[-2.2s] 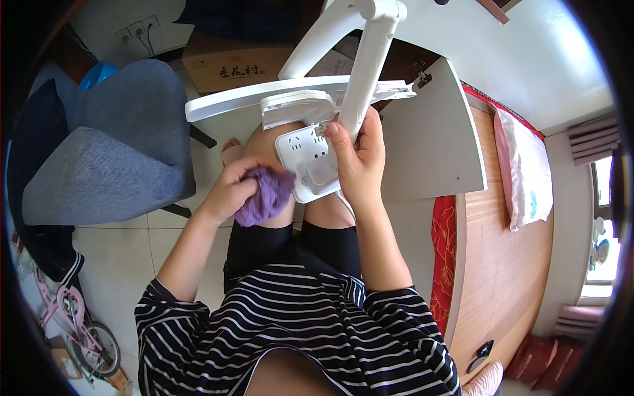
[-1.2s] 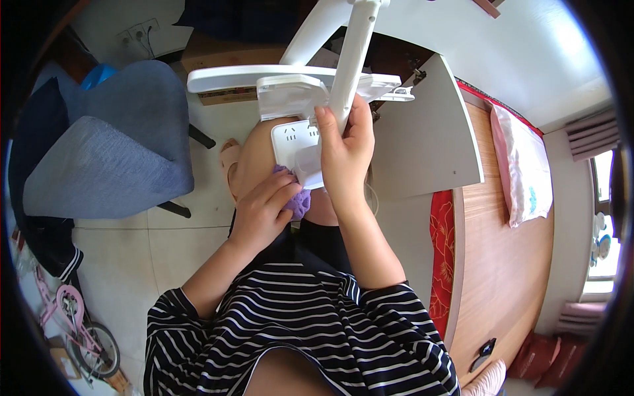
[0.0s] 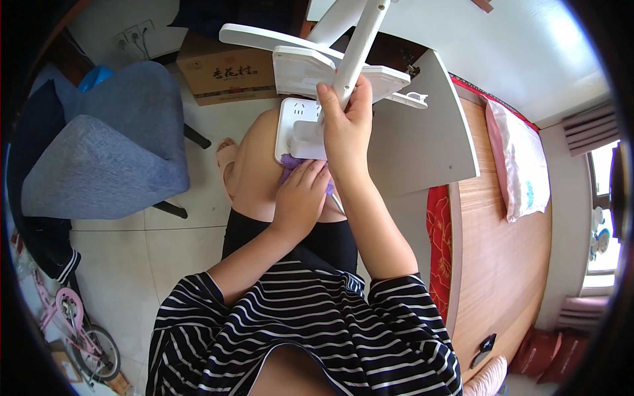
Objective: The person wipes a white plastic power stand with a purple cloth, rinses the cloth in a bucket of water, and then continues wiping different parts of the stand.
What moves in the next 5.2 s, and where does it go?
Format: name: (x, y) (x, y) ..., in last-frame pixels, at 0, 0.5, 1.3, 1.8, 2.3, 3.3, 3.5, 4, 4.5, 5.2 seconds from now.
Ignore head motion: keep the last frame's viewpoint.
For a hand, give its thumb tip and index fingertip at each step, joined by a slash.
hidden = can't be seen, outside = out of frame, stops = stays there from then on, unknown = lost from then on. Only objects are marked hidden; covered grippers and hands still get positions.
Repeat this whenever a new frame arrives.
white plastic power stand with lamp: (322, 75) (326, 79) (340, 78) (345, 82) (342, 84) stops
purple cloth: (297, 166) (334, 187) (322, 147) (416, 169) (351, 167) (350, 209) (342, 169) (339, 208) (344, 207) (324, 203)
left hand: (317, 189)/(322, 168) (326, 206)/(341, 199) (306, 109)/(315, 84) (337, 99)/(335, 90) (333, 84)/(335, 80) (335, 95)/(331, 88) (332, 95)/(329, 87) (335, 92)/(333, 85) stops
right hand: (319, 85)/(333, 74) (323, 94)/(335, 74) (317, 157)/(320, 124) (425, 164)/(437, 137) (340, 168)/(350, 151) (315, 196)/(316, 167) (334, 193)/(337, 165) (291, 195)/(286, 165) (300, 196)/(294, 165) (331, 194)/(331, 163)

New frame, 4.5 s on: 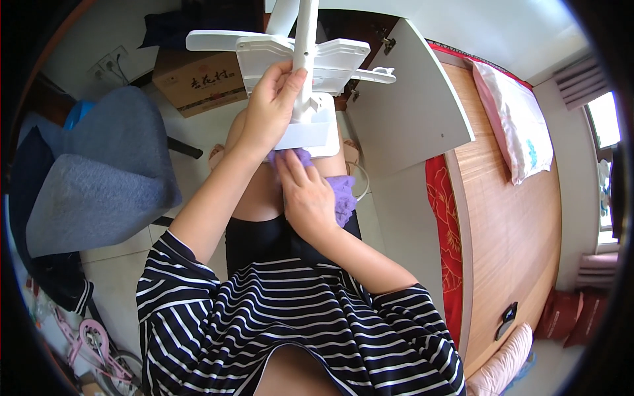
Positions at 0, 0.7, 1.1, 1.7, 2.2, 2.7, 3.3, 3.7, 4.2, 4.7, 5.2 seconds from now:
white plastic power stand with lamp: (303, 65) (305, 69) (298, 73) (297, 75) (290, 71) (282, 70) (288, 70) (291, 73) stops
purple cloth: (335, 193) (314, 193) (321, 199) (340, 171) (323, 105) (331, 109) (335, 153) (326, 109) (330, 127) (356, 176) (332, 126)
left hand: (299, 72)/(300, 69) (300, 76)/(300, 72) (293, 86)/(294, 81) (293, 92)/(291, 82) (295, 98)/(289, 88) (293, 100)/(289, 88) (287, 91)/(286, 82) (291, 93)/(286, 80) stops
right hand: (289, 189)/(277, 160) (320, 182)/(315, 151) (331, 172)/(326, 141) (343, 153)/(323, 131) (326, 109)/(318, 96) (328, 117)/(327, 100) (330, 162)/(333, 145) (321, 128)/(321, 102) (326, 135)/(320, 117) (352, 157)/(341, 153) (347, 130)/(347, 108)

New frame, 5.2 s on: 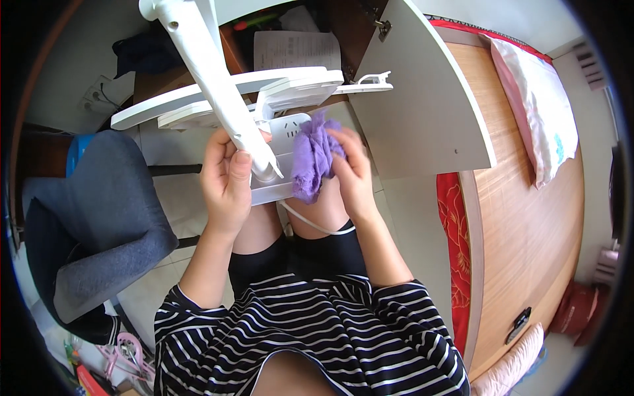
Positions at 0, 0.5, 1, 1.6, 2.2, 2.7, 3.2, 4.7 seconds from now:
white plastic power stand with lamp: (238, 119) (242, 115) (239, 118) (241, 112) (246, 113) (254, 110) (250, 112) (223, 113)
purple cloth: (314, 155) (297, 157) (315, 169) (314, 211) (396, 123) (312, 118) (352, 141) (321, 168)
left hand: (241, 153)/(239, 126) (247, 153)/(248, 127) (249, 156)/(249, 130) (249, 153)/(249, 127) (249, 151)/(251, 130) (254, 149)/(254, 127) (262, 161)/(252, 129) (258, 144)/(225, 119)
right hand: (333, 158)/(330, 128) (302, 153)/(277, 140) (331, 169)/(309, 153) (329, 205)/(311, 189) (414, 123)/(408, 86) (322, 83)/(330, 66) (376, 125)/(373, 101) (304, 156)/(299, 145)

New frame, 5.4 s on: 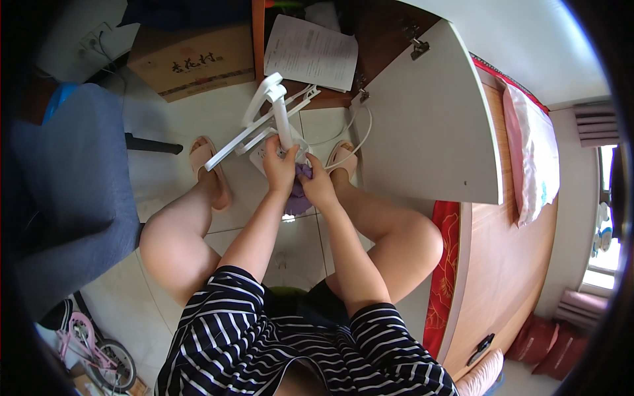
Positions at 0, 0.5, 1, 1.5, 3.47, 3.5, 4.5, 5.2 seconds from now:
purple cloth: (299, 190) (309, 162) (297, 158) (300, 146) outside outside outside (217, 391)
left hand: (292, 146)/(278, 137) (294, 149)/(285, 140) (283, 155)/(274, 144) (265, 168)/(265, 161) outside outside outside (216, 394)/(216, 392)
right hand: (297, 176)/(303, 152) (310, 161)/(316, 151) (296, 156)/(301, 145) (309, 141)/(310, 134) outside outside outside/(204, 391) (211, 392)/(215, 387)

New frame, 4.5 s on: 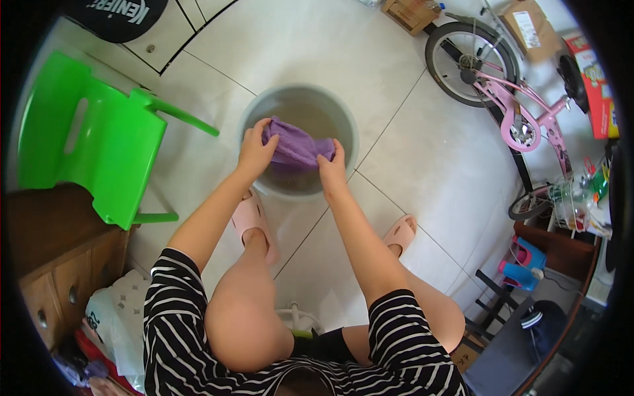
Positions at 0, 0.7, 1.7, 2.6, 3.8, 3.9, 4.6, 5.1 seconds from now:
purple cloth: (296, 147) (303, 148) (305, 150) (307, 149) (307, 158) (310, 159) (305, 167) (302, 147)
left hand: (276, 139)/(270, 126) (306, 146)/(302, 141) (297, 149)/(292, 129) (294, 155)/(295, 131) (308, 147)/(308, 144) (318, 163)/(313, 152) (316, 154)/(305, 159) (319, 160)/(321, 144)
right hand: (316, 157)/(330, 141) (309, 132)/(304, 139) (306, 139)/(316, 141) (304, 157)/(321, 138) (316, 143)/(298, 146) (315, 142)/(296, 144) (298, 154)/(290, 155) (319, 148)/(302, 144)

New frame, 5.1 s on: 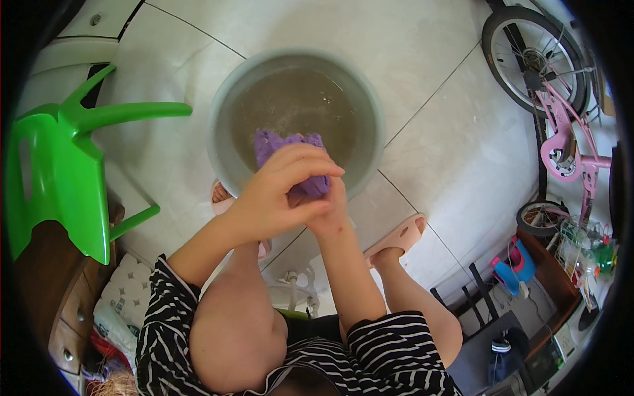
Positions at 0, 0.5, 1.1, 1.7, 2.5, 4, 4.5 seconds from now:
purple cloth: (295, 163) (321, 179) outside outside outside (376, 373) (371, 381)
left hand: (317, 201)/(323, 175) (264, 152)/(279, 135) outside outside outside (381, 353)/(385, 343) (385, 361)/(387, 355)
right hand: (321, 156)/(296, 142) (347, 172)/(321, 153) outside outside outside (374, 377)/(374, 375) (370, 384)/(371, 380)

